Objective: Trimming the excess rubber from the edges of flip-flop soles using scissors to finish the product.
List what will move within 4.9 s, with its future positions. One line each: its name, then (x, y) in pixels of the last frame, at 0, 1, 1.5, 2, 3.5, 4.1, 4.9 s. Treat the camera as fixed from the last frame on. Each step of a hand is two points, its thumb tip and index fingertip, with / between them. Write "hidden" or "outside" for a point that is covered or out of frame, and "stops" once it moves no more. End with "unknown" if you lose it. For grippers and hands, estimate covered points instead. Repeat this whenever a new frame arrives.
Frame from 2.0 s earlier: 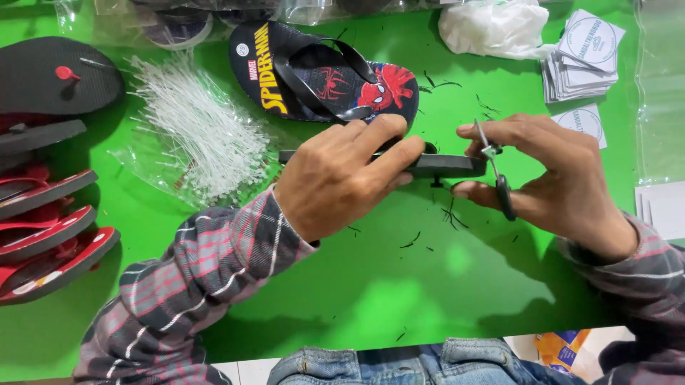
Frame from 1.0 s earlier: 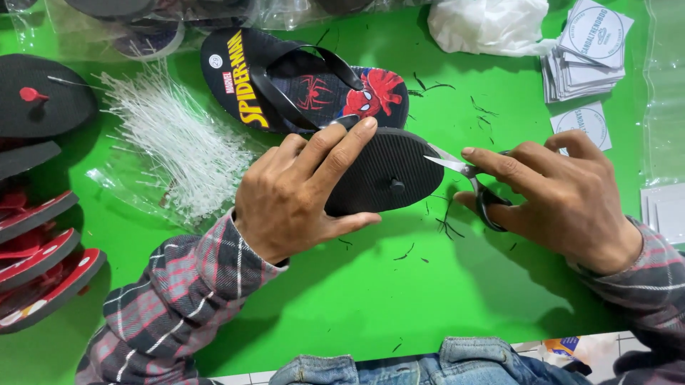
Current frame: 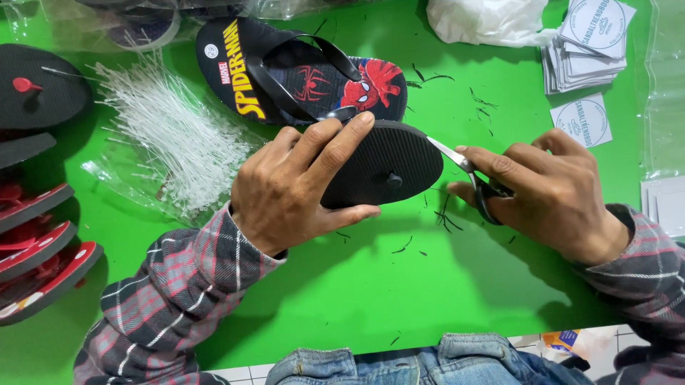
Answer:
black Spider-Man flip-flop: (348, 169) (350, 175) (351, 178) (351, 179) (355, 191) (355, 195) (353, 198)
left hand: (389, 209)/(366, 122) (388, 217)/(376, 130) (388, 219)/(380, 132) (392, 215)/(376, 130) (390, 229)/(385, 143) (390, 232)/(389, 148) (396, 235)/(397, 158)
right hand: (451, 186)/(465, 151) (449, 189)/(471, 163) (442, 196)/(466, 156) (446, 182)/(470, 159) (449, 201)/(466, 159) (460, 187)/(478, 172) (488, 180)/(471, 162)

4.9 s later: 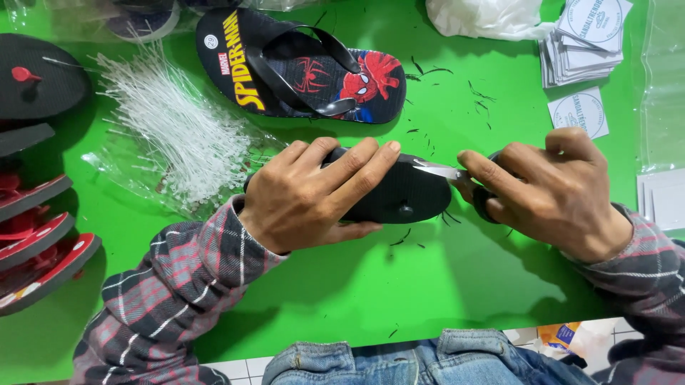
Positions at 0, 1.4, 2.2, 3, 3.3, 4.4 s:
left hand: (394, 226)/(395, 148) (396, 228)/(402, 153) (367, 222)/(333, 133) (361, 219)/(346, 146) (359, 218)/(345, 144) (371, 218)/(358, 152)
right hand: (485, 172)/(468, 154) (463, 172)/(468, 156) (458, 169)/(473, 166) (463, 172)/(475, 166) (462, 176)/(477, 172) (473, 183)/(479, 171)

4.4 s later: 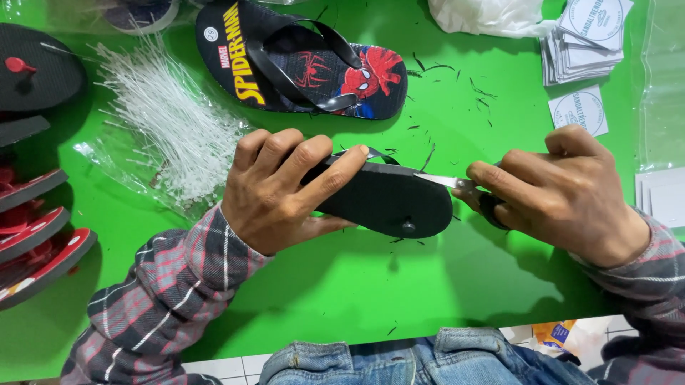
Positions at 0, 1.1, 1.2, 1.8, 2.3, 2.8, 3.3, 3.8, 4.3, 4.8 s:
black-handled scissors: (469, 187) (469, 180) (466, 182) (459, 179) (456, 178) stops
right hand: (474, 182)/(480, 171) (451, 193)/(473, 160) (450, 194)/(468, 159) (449, 181)/(474, 167) (477, 169)/(467, 154) (471, 173)/(469, 159) (479, 158)/(458, 153) (487, 161)/(460, 154) (485, 163)/(462, 150) (483, 161)/(458, 149)

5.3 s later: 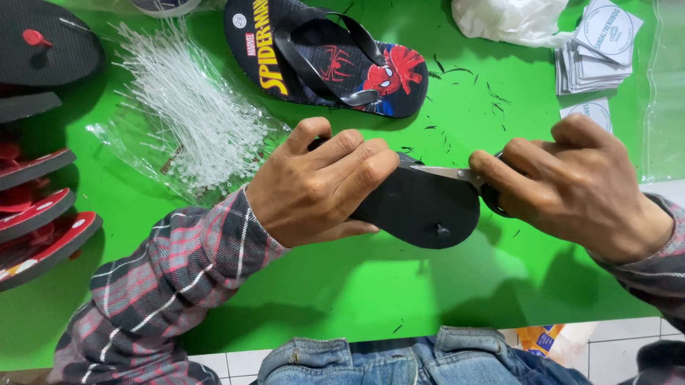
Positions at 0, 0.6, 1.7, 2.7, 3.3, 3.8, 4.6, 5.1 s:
black Spider-Man flip-flop: (380, 190) (394, 153) (383, 123) (350, 111) (355, 110) (359, 119) (354, 113) (355, 118)
black-handled scissors: (471, 176) (553, 152) (514, 173) (474, 194) (470, 205) (474, 205) (479, 199) (479, 196)
left hand: (399, 224)/(389, 158) (398, 201)/(383, 104) (429, 191)/(382, 81) (394, 166)/(358, 79) (396, 167)/(366, 83) (403, 181)/(371, 87) (402, 174)/(363, 81) (414, 184)/(371, 87)
right hand: (492, 166)/(481, 153) (511, 149)/(526, 111) (469, 170)/(488, 156) (454, 219)/(474, 169) (451, 221)/(464, 178) (458, 212)/(468, 176) (459, 198)/(476, 172) (456, 202)/(477, 173)

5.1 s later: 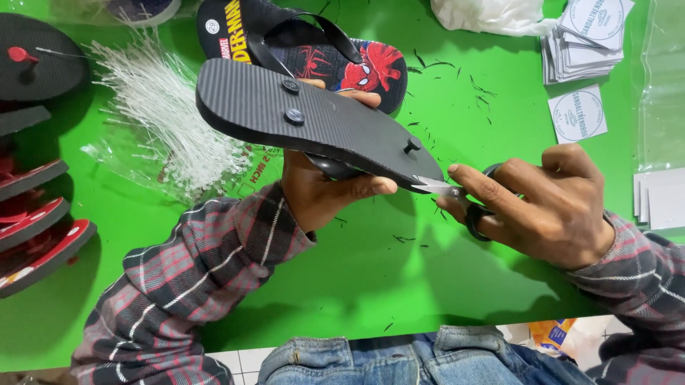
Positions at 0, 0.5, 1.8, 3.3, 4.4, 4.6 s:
black Spider-Man flip-flop: (324, 121) (325, 121) (339, 140) (358, 156) (348, 128) (351, 121)
black-handled scissors: (461, 192) (461, 193) (455, 193) (448, 199) (465, 128) (457, 146)
left hand: (387, 185)/(339, 89) (386, 181)/(338, 88) (401, 201)/(344, 101) (411, 211)/(364, 118) (386, 177)/(347, 107) (387, 168)/(347, 106)
right hand: (440, 199)/(459, 170) (444, 199)/(459, 171) (438, 205)/(455, 171) (462, 196)/(453, 178) (470, 161)/(479, 122) (465, 179)/(472, 133)

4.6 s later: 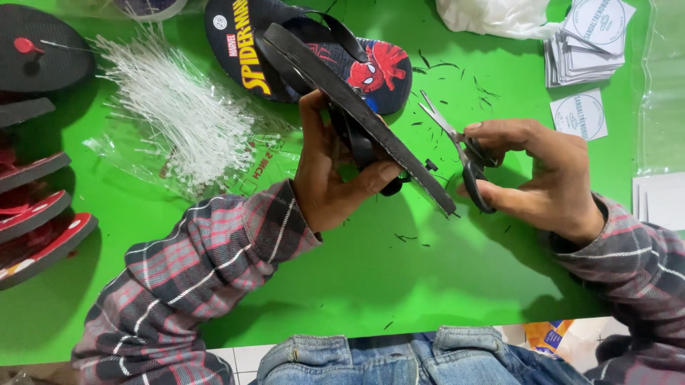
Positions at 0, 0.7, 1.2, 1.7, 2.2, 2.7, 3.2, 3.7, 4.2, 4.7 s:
black Spider-Man flip-flop: (359, 120) (350, 114) (278, 117) (231, 172) (221, 171) (195, 154) stops
black Spider-Man flip-flop: (309, 56) (309, 56) (309, 56) (309, 56) (309, 56) (309, 56) (309, 80) (403, 136) (401, 128) (420, 100)
black-handled scissors: (460, 148) (477, 106) (523, 78) (570, 96) (557, 101) (557, 122) (500, 126) (516, 162) (497, 166) (566, 148)
left hand: (392, 167)/(353, 106) (359, 154)/(337, 51) (230, 132)/(232, 41) (248, 169)/(279, 153) (193, 180)/(243, 135) (270, 219)/(262, 85) (316, 129)/(338, 18) (402, 132)/(428, 78) (379, 134)/(329, 58) (348, 123)/(278, 33)
right hand: (468, 180)/(475, 134) (483, 135)/(498, 99) (532, 114)/(551, 68) (573, 129)/(596, 102) (568, 131)/(581, 86) (573, 155)/(575, 97) (514, 154)/(512, 111) (481, 174)/(518, 140) (476, 178)/(499, 140) (507, 181)/(543, 140)

